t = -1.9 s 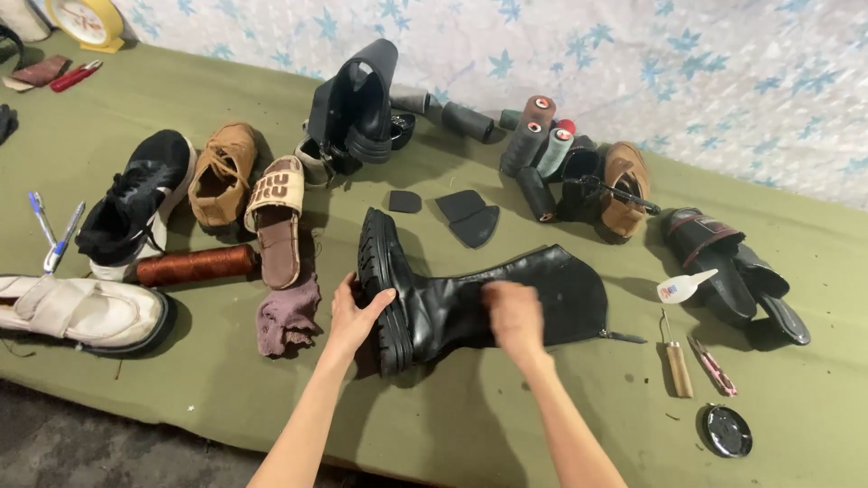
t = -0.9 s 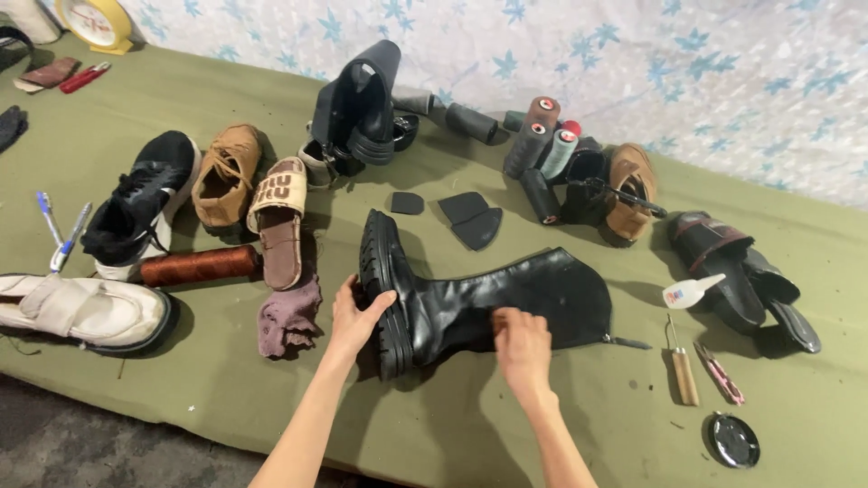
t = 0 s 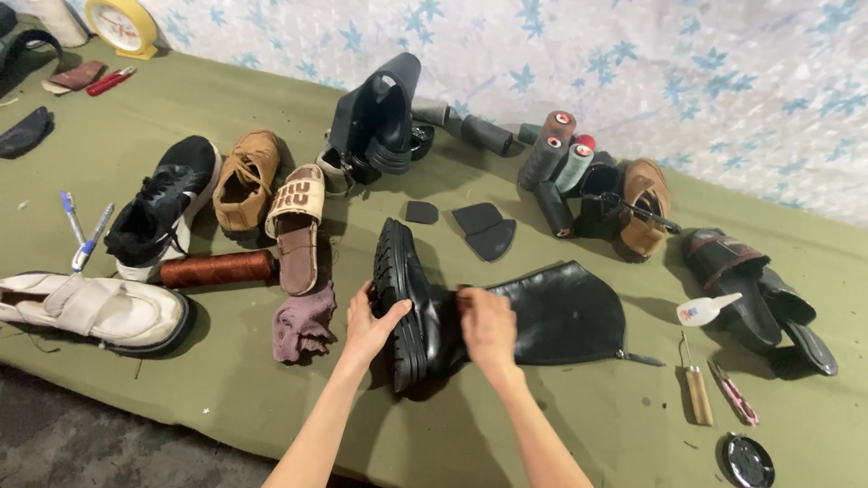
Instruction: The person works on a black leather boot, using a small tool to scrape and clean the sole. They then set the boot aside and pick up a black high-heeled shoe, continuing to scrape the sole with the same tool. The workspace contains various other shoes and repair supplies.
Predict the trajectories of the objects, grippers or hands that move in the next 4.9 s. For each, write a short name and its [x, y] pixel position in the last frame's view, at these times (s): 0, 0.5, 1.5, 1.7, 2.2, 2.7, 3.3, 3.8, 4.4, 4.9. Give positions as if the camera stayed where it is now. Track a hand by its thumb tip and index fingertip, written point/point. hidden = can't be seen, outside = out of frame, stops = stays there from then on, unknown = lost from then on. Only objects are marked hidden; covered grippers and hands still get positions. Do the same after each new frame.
black leather tall boot: [475, 319] [482, 316] [488, 320] [491, 319] [487, 315] [481, 319] [488, 320] [484, 320] [514, 245] [498, 303]
small brown polishing pad: [461, 297] [449, 329] [422, 305] [430, 277] [421, 241] [488, 255] hidden hidden hidden hidden
left hand: [413, 302]/[370, 285] [409, 302]/[371, 283] [413, 304]/[371, 286] [411, 304]/[370, 284] [406, 299]/[372, 279] [415, 300]/[374, 279] [417, 256]/[375, 240] [409, 257]/[377, 233] [435, 284]/[436, 220] [381, 372]/[430, 380]
right hand: [469, 311]/[462, 296] [454, 335]/[443, 321] [429, 310]/[417, 297] [436, 285]/[426, 272] [423, 247]/[416, 242] [494, 263]/[486, 247] [575, 282]/[582, 271] [576, 287]/[583, 280] [653, 296]/[658, 282] [638, 359]/[635, 342]

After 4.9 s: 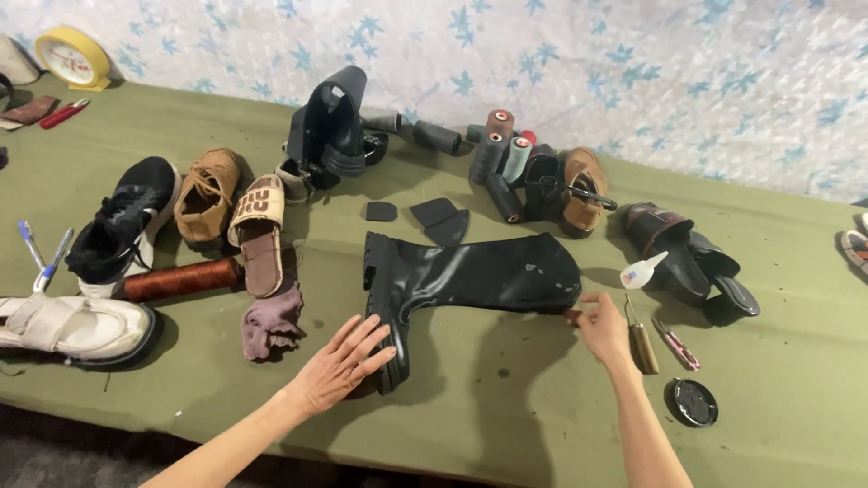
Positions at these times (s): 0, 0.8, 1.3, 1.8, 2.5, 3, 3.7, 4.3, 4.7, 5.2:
small brown polishing pad: hidden [704, 401] [658, 348] [400, 321] [401, 347] [421, 354] [410, 313] [422, 297] [486, 291] [426, 284]
left hand: [350, 352]/[394, 349] [373, 299]/[368, 298] [373, 309]/[366, 301] [376, 306]/[367, 300] [375, 310]/[369, 301] [374, 309]/[366, 300] [378, 305]/[367, 301] [378, 303]/[368, 299] [376, 304]/[366, 301] [374, 309]/[369, 299]
right hand: [587, 317]/[584, 303] [716, 410]/[708, 395] [665, 362]/[665, 345] [407, 325]/[394, 312] [404, 347]/[404, 345] [422, 357]/[421, 359] [414, 323]/[414, 317] [427, 300]/[427, 294] [490, 296]/[491, 293] [435, 290]/[431, 283]

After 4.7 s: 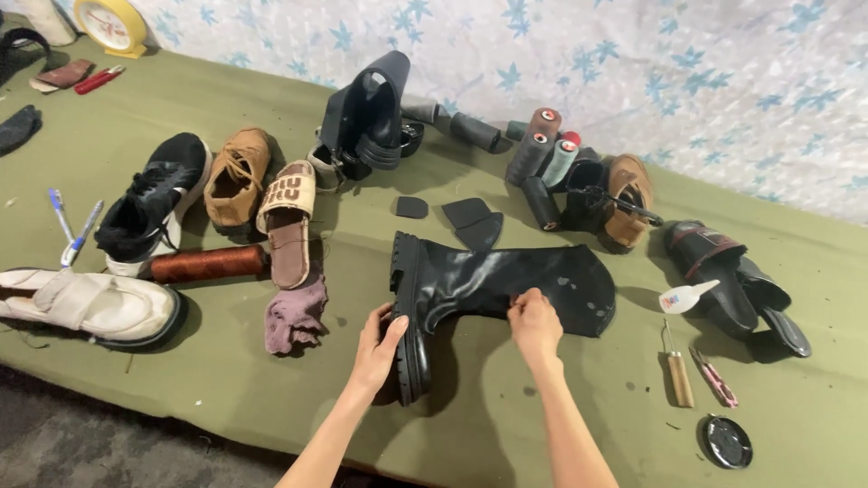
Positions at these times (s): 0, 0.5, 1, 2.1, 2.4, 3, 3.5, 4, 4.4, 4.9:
small brown polishing pad: [515, 304] [455, 292] [439, 289] [481, 269] [434, 262] [446, 255] [432, 249] [498, 259] [484, 256] [519, 261]
left hand: [405, 314]/[393, 306] [403, 318]/[395, 304] [401, 320]/[393, 305] [402, 315]/[391, 301] [415, 282]/[385, 277] [412, 257]/[380, 266] [412, 253]/[385, 263] [426, 265]/[382, 262] stops
right hand: [520, 310]/[520, 307] [464, 299]/[460, 292] [442, 291]/[444, 292] [488, 280]/[489, 276] [435, 272]/[436, 266] [449, 263]/[450, 257] [435, 257]/[436, 251] [501, 271]/[502, 268] [486, 265]/[487, 258] [520, 266]/[524, 265]

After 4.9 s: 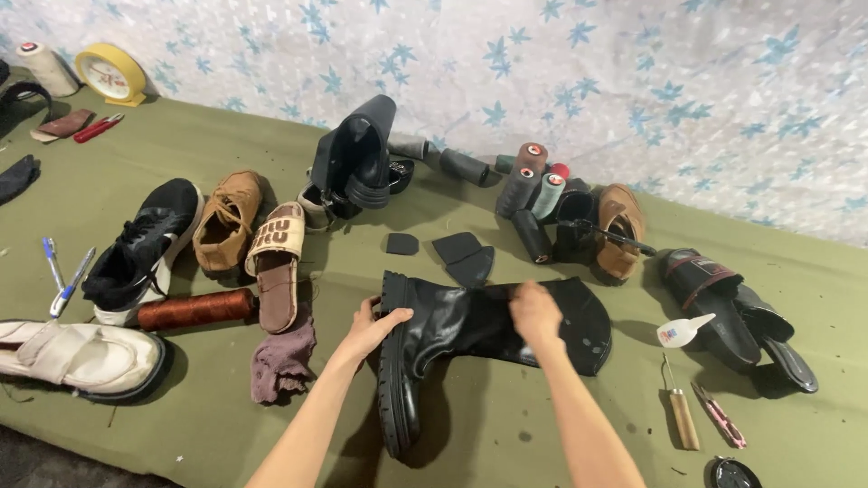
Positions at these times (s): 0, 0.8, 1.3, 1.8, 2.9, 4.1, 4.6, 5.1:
small brown polishing pad: [515, 294] [484, 299] hidden hidden hidden hidden hidden hidden
right hand: [517, 300]/[521, 299] [488, 312]/[489, 309] [495, 322]/[497, 318] [486, 332]/[489, 329] [558, 356]/[562, 352] [603, 326]/[606, 321] [600, 317]/[603, 311] [560, 308]/[558, 301]

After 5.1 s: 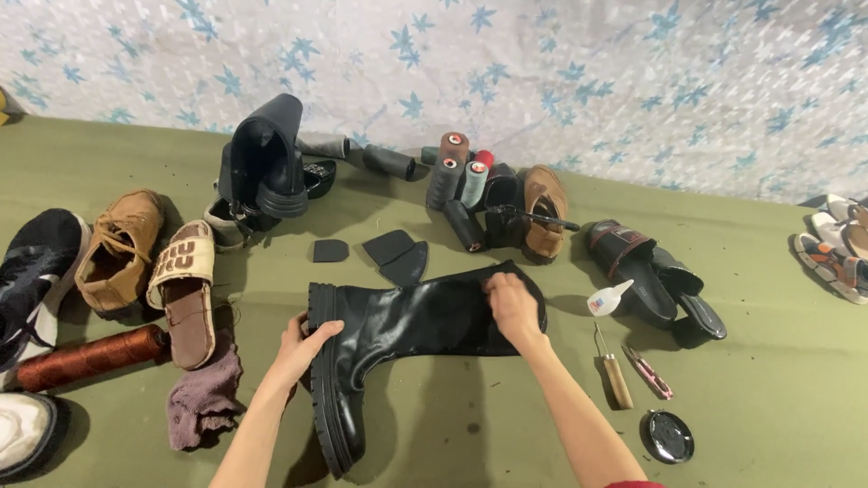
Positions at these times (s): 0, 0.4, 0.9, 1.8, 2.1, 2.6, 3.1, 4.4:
black leather tall boot: [407, 320] [405, 322] [404, 321] [403, 326] [402, 328] [402, 328] [411, 324] [267, 298]
left hand: [346, 320]/[305, 318] [347, 320]/[305, 317] [338, 324]/[308, 312] [345, 325]/[304, 320] [343, 330]/[302, 324] [346, 325]/[305, 320] [354, 327]/[305, 281] [232, 269]/[235, 283]
right hand: [495, 295]/[492, 289] [471, 290]/[470, 285] [513, 280]/[503, 272] [553, 315]/[551, 306] [658, 383]/[653, 371] [625, 382]/[613, 371] [528, 348]/[549, 353] [448, 394]/[459, 366]

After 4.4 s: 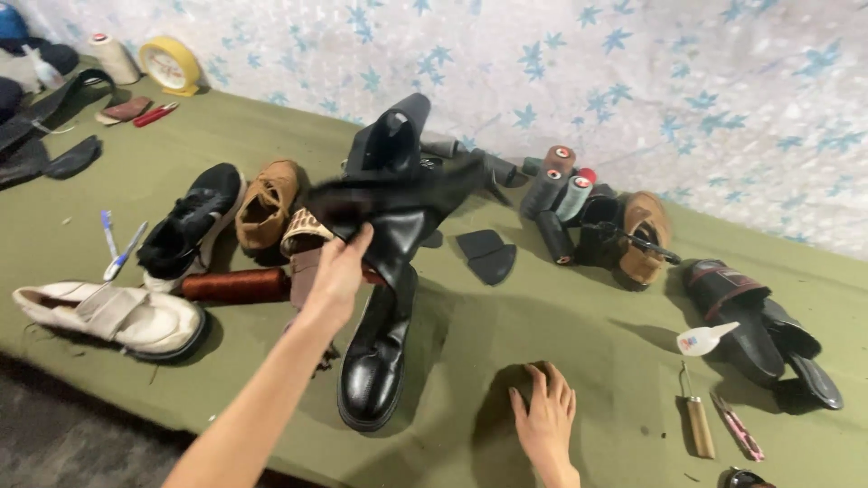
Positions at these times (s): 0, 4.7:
black leather tall boot: [387, 258] [492, 167]
left hand: [369, 226]/[362, 241] [422, 216]/[406, 186]
right hand: [514, 392]/[529, 368] [534, 380]/[527, 378]

